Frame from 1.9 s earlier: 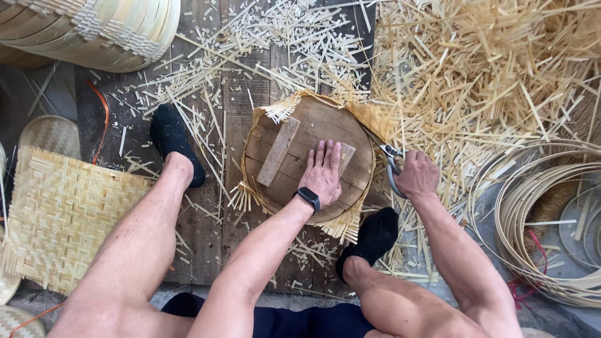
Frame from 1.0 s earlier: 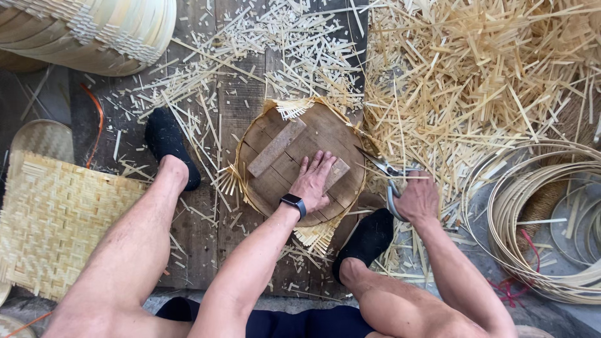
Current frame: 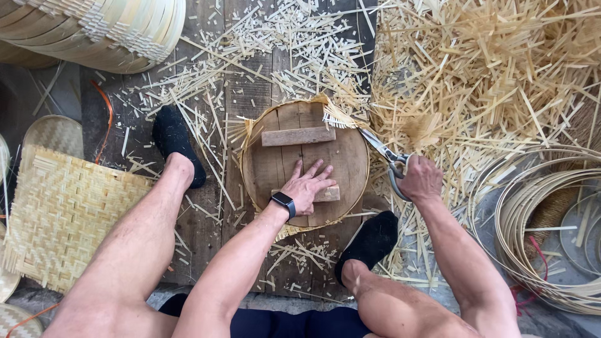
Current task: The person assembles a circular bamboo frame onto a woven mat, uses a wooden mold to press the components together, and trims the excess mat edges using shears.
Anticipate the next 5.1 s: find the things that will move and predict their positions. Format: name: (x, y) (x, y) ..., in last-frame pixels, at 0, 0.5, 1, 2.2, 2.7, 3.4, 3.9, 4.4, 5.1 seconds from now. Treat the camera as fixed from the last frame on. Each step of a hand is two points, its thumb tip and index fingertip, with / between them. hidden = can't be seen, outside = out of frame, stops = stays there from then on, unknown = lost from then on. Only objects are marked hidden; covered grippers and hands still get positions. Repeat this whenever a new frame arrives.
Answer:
metal shears: (391, 158) (388, 158) (386, 165) (366, 141) (370, 147) (390, 154) (392, 155) (386, 160) (367, 145)
left hand: (305, 212)/(334, 181) (298, 213)/(325, 196) (333, 167)/(290, 143) (345, 182)/(305, 146) (337, 202)/(317, 152) (319, 216)/(328, 168) (298, 225)/(329, 189) (296, 230)/(324, 197) (297, 227)/(320, 207)
right hand: (391, 165)/(411, 165) (394, 164)/(410, 163) (387, 168)/(407, 167) (371, 150)/(392, 143) (379, 154)/(393, 152) (388, 163)/(409, 159) (390, 166)/(409, 160) (385, 166)/(405, 165) (372, 154)/(391, 146)

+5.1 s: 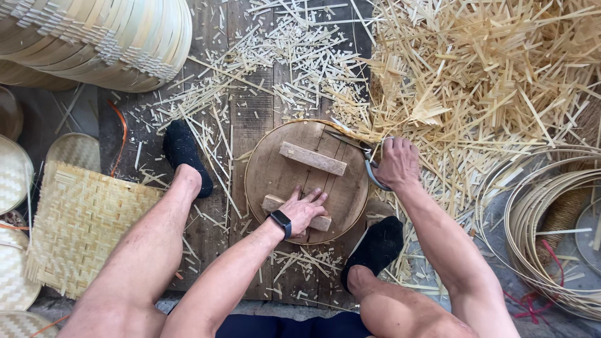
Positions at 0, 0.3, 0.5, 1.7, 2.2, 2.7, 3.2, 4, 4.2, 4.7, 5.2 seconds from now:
metal shears: (367, 150) (384, 168) (362, 155) (368, 152) (432, 154) stops
round wooden mold with two handles: (307, 182) (304, 182) (304, 184) (304, 186) (308, 184) (308, 184) (308, 184) (303, 188) (303, 189) (310, 155) (311, 158)
round woven bamboo tray with hoop rim: (307, 182) (304, 182) (304, 184) (304, 185) (309, 183) (311, 183) (309, 183) (303, 188) (303, 189) (308, 156) (310, 159)
left hand: (302, 234)/(324, 214) (317, 215)/(308, 176) (343, 166)/(291, 162) (347, 197)/(306, 159) (336, 129)/(327, 118) (351, 141)/(340, 137) (305, 111)/(298, 115) (244, 186)/(238, 186) (247, 207)/(246, 207) (290, 214)/(286, 212) (282, 204)/(270, 206)
right hand: (374, 159)/(392, 151) (381, 173)/(403, 167) (368, 165)/(388, 152) (376, 159)/(395, 152) (409, 176)/(435, 161) (367, 178)/(369, 180) (366, 173)/(371, 172) (357, 205)/(362, 202) (357, 208)/(360, 206) (364, 190)/(366, 190) (365, 188)/(378, 180)

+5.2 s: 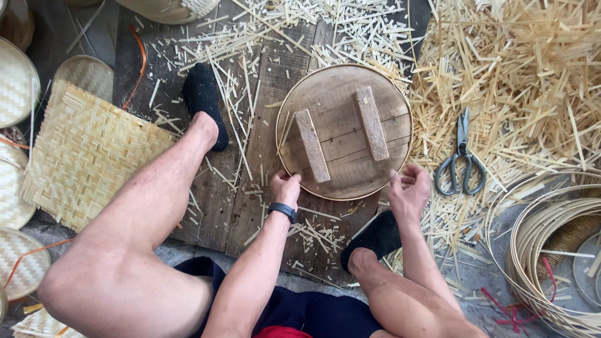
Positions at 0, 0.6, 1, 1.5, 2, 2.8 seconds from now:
round wooden mold with two handles: (344, 132) (368, 127) (380, 141) (372, 152) (350, 144) (350, 144)
round woven bamboo tray with hoop rim: (344, 132) (378, 101) (392, 93) (290, 72) (334, 139) (369, 120)
left hand: (301, 173)/(287, 174) (352, 142)/(333, 95) (365, 118)/(351, 78) (197, 17)/(202, 25) (283, 72)/(273, 99) (362, 200)/(373, 181)
right hand: (394, 173)/(408, 167) (345, 138)/(350, 127) (384, 170)/(381, 157) (405, 163)/(382, 152) (415, 205)/(394, 198) (400, 202)/(398, 202)

